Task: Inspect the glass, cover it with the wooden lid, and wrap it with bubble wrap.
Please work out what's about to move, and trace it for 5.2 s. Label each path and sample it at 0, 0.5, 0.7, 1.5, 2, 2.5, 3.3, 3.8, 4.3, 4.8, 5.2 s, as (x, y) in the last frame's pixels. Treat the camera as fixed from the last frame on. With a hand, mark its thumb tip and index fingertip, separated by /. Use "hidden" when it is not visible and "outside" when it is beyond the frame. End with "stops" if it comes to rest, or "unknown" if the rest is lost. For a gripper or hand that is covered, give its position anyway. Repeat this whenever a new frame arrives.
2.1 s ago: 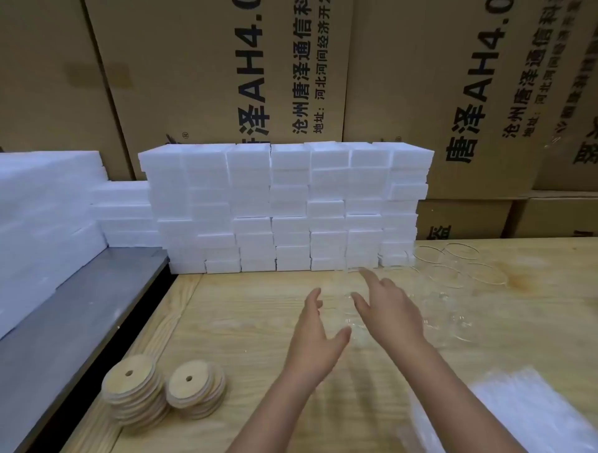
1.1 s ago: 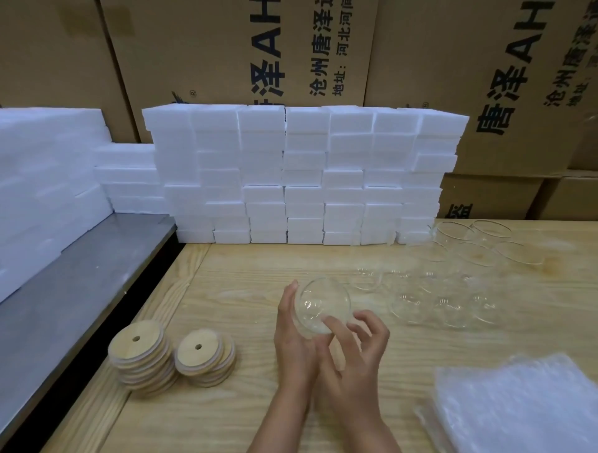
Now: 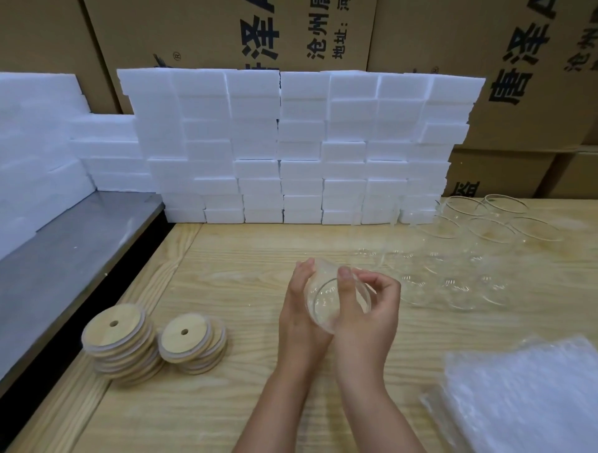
clear drinking glass: (334, 298) (331, 295) (323, 290) (319, 289) (329, 288) (316, 285) (311, 280) (320, 280) (316, 288) (320, 294) (320, 294)
left hand: (346, 309)/(314, 265) (341, 304)/(315, 265) (341, 304)/(305, 264) (340, 299)/(301, 259) (340, 302)/(305, 258) (343, 298)/(299, 261) (318, 285)/(279, 244) (304, 266)/(293, 245) (299, 268)/(310, 266) (302, 269)/(304, 265) (307, 268)/(289, 254)
right hand: (344, 273)/(357, 276) (302, 287)/(349, 270) (296, 311)/(338, 264) (344, 281)/(336, 269) (309, 280)/(348, 267) (317, 312)/(328, 261) (329, 313)/(333, 281) (349, 282)/(335, 275) (347, 288)/(337, 276) (339, 291)/(336, 272) (300, 308)/(334, 271)

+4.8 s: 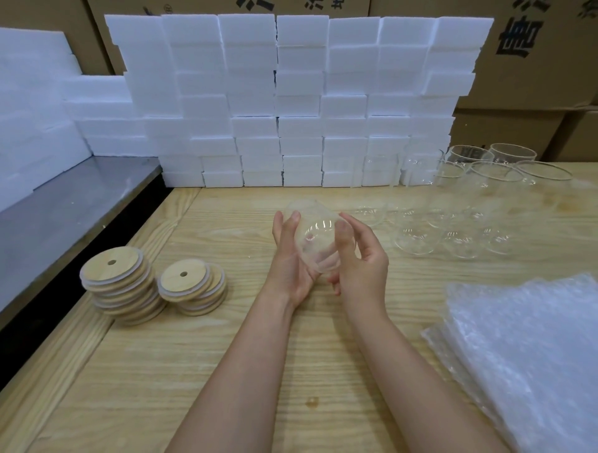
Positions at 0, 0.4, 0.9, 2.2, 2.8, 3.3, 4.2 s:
clear drinking glass: (320, 237) (320, 237) (313, 236) (324, 233) (327, 234) (320, 224) (318, 228)
left hand: (300, 211)/(304, 217) (306, 210)/(288, 205) (300, 209)/(303, 213) (296, 208)/(322, 217) (303, 211)/(339, 217) (290, 205)/(326, 211) (301, 197)/(309, 207)
right hand: (339, 223)/(336, 213) (298, 243)/(334, 213) (336, 222)/(327, 211) (304, 228)/(343, 212) (357, 216)/(352, 219) (315, 227)/(344, 196) (326, 234)/(347, 210)

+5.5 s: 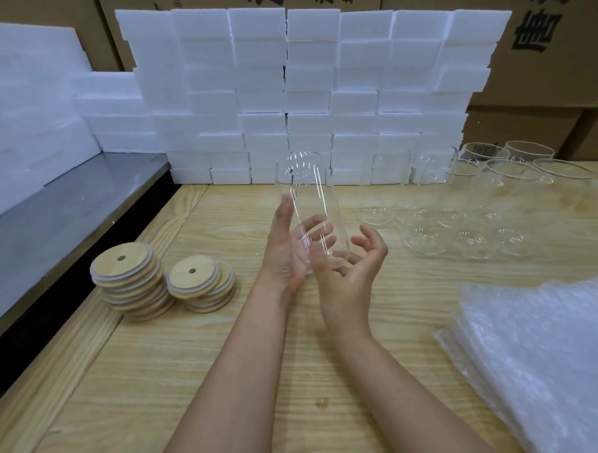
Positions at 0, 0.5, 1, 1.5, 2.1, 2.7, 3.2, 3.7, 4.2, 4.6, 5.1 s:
clear drinking glass: (313, 213) (327, 207) (321, 212) (328, 212) (326, 211) (322, 211) (330, 209) (327, 212) (336, 208) (331, 213) (326, 213)
left hand: (297, 195)/(313, 195) (286, 197)/(307, 197) (294, 199)/(318, 197) (302, 194)/(315, 193) (301, 195)/(313, 191) (307, 197)/(305, 189) (296, 196)/(320, 199) (310, 200)/(320, 202) (297, 195)/(312, 194) (305, 199)/(330, 204) (320, 197)/(320, 201)
right hand: (309, 245)/(352, 224) (324, 239)/(352, 229) (353, 232)/(338, 245) (311, 241)/(357, 222) (359, 234)/(340, 234) (303, 246)/(347, 224) (355, 234)/(352, 228) (336, 235)/(364, 218) (343, 231)/(363, 216) (363, 237)/(353, 235) (324, 235)/(355, 214)

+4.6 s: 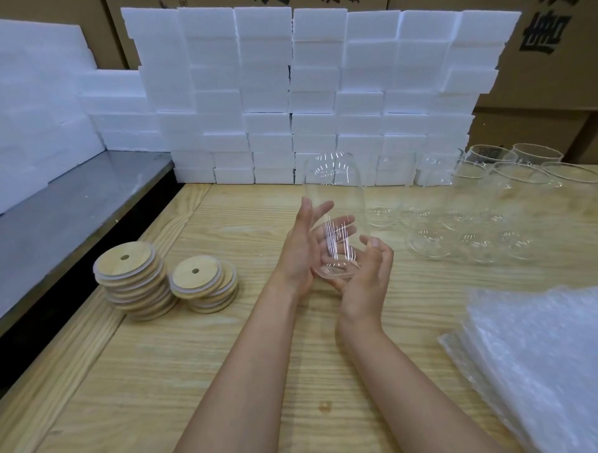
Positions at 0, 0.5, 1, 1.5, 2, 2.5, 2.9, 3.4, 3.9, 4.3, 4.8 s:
clear drinking glass: (335, 215) (331, 215) (334, 215) (325, 215) (334, 215) (345, 217) (351, 227) (345, 221) (337, 230) (341, 233) (338, 222)
left hand: (309, 200)/(334, 205) (325, 198)/(325, 202) (315, 197)/(318, 192) (329, 201)/(316, 195) (347, 223)/(316, 186) (353, 258)/(334, 194) (355, 263)/(340, 195) (352, 258)/(331, 193) (356, 266)/(326, 199) (356, 263)/(328, 199) (355, 258)/(318, 195)
right hand: (368, 239)/(357, 237) (329, 237)/(360, 216) (351, 232)/(352, 220) (339, 233)/(351, 214) (312, 247)/(349, 215) (314, 254)/(355, 213) (318, 258)/(356, 214) (320, 254)/(361, 203) (341, 261)/(361, 207) (341, 257)/(361, 207) (328, 256)/(366, 201)

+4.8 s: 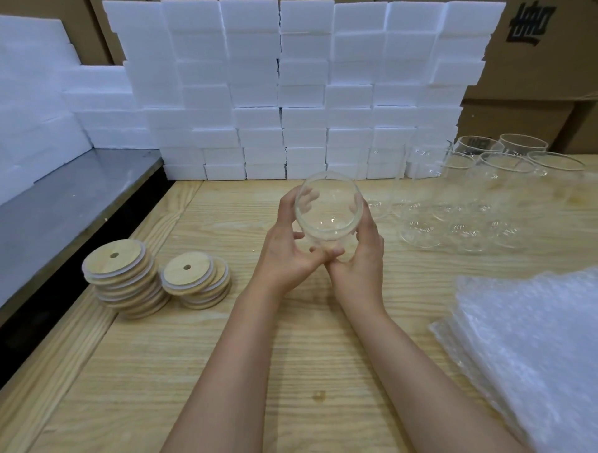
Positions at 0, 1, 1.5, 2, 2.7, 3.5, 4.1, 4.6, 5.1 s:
clear drinking glass: (329, 215) (337, 226) (332, 217) (317, 223) (327, 209) hidden hidden (325, 221) (325, 222)
round wooden lid: (187, 268) (187, 268) (187, 268) (187, 268) (187, 268) (187, 268) (196, 261) (325, 148) (328, 171)
left hand: (346, 250)/(309, 188) (341, 247)/(318, 190) (339, 250)/(312, 187) (336, 256)/(301, 196) (339, 233)/(299, 175) unknown
right hand: (319, 249)/(356, 193) (322, 247)/(354, 202) (319, 251)/(351, 200) (328, 255)/(338, 201) (319, 242)/(361, 195) (205, 257)/(212, 210) (206, 256)/(206, 256) (327, 123)/(326, 126) (333, 158)/(325, 151)

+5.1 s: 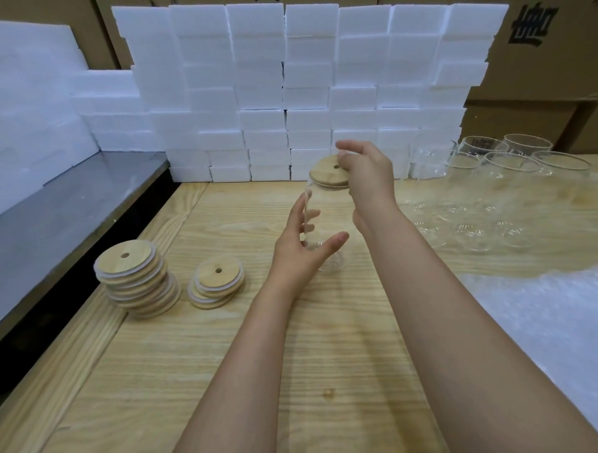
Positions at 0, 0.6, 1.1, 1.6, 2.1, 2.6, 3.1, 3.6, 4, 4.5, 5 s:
clear drinking glass: (332, 222) (330, 222) (331, 219) (331, 218) (331, 214) (332, 210) (332, 210) (332, 210) (331, 213) (369, 185) (369, 181)
round wooden lid: (335, 171) (335, 172) (333, 168) (333, 168) (333, 168) (333, 168) (333, 168) (333, 168) (333, 169) (398, 133) (403, 123)
bubble wrap bag: (548, 332) (548, 332) (530, 345) (461, 300) (369, 240) (363, 268) (351, 294) (346, 292) (344, 292) (350, 292) (355, 289)
left hand: (346, 233)/(307, 187) (344, 234)/(305, 188) (337, 230)/(300, 192) (337, 229)/(302, 192) (270, 200)/(291, 223) (307, 223)/(316, 221) (329, 237)/(336, 247) (305, 219)/(310, 233) (304, 221)/(299, 212) (315, 237)/(322, 236) (320, 243)/(323, 221)
right hand: (340, 159)/(331, 152) (352, 143)/(344, 150) (543, 279)/(553, 253) unknown

